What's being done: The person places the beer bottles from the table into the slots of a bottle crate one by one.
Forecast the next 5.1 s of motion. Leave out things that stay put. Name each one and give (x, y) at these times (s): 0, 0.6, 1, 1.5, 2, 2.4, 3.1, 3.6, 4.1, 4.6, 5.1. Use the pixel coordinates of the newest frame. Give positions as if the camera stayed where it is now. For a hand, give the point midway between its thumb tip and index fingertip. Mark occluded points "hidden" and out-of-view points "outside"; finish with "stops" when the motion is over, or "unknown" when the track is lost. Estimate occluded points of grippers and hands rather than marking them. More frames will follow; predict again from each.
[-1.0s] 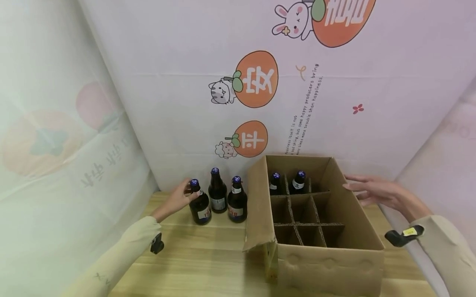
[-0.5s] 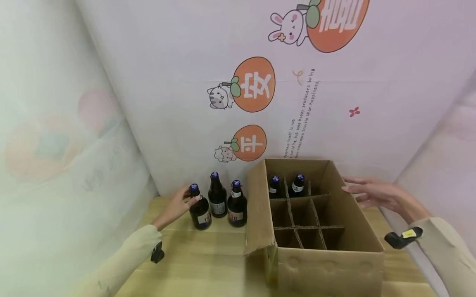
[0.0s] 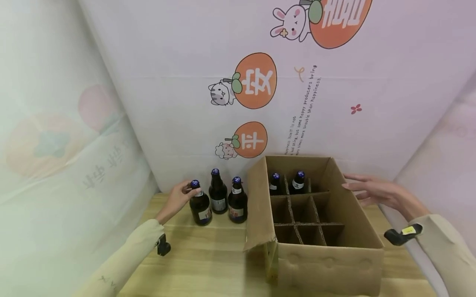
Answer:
brown beer bottle with blue cap: (200, 205) (200, 205) (198, 204) (192, 200) (187, 189) (186, 177) (201, 157) (219, 155) (237, 152) (255, 151) (279, 159)
left hand: (204, 187) (205, 187) (202, 185) (196, 179) (190, 165) (190, 152) (206, 128) (225, 122) (242, 118) (260, 116) (282, 123)
right hand: (349, 180) (349, 180) (349, 179) (346, 175) stops

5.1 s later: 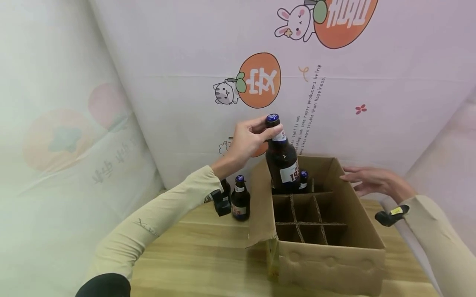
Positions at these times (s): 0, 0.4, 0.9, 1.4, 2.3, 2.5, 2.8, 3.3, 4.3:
brown beer bottle with blue cap: (281, 158) (284, 173) (286, 192) (286, 191) (282, 209) stops
left hand: (285, 123) (290, 141) (302, 164) (301, 168) (292, 204) (291, 207) (293, 207) (299, 207) (270, 164)

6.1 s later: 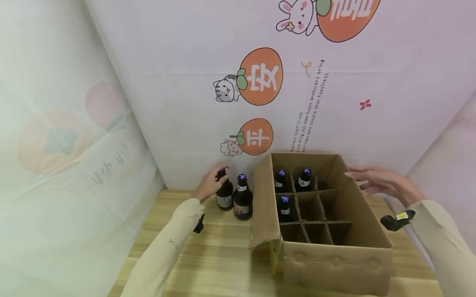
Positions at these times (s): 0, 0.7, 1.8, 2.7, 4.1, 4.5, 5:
brown beer bottle with blue cap: (224, 191) (223, 191) (222, 193) (216, 183) (224, 150) (242, 143) (283, 144)
left hand: (233, 171) (230, 173) (229, 175) (221, 161) (228, 120) (247, 111) (287, 109)

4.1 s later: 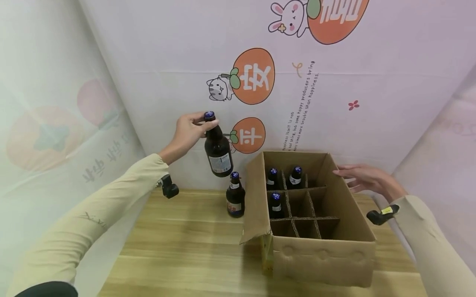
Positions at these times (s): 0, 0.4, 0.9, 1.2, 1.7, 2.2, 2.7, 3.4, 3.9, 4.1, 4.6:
brown beer bottle with blue cap: (216, 148) (234, 141) (274, 142) (291, 157) (300, 172) (303, 189) (302, 200) (300, 208) stops
left hand: (221, 118) (240, 109) (278, 108) (300, 123) (313, 141) (316, 163) (314, 188) (314, 207) (310, 199) (305, 188) (252, 168)

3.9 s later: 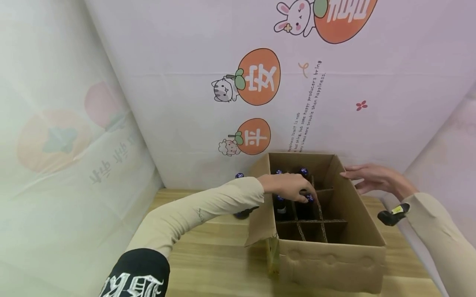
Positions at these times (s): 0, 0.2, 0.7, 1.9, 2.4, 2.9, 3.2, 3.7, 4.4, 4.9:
brown beer bottle with blue cap: (241, 211) (241, 211) (241, 211) (238, 197) (238, 197) (238, 199) (236, 199) (235, 198) (236, 201) (231, 179)
left hand: (317, 201) (311, 190) (257, 169) (251, 182) (251, 181) (250, 180) (249, 180) (248, 182) (248, 180) (241, 151)

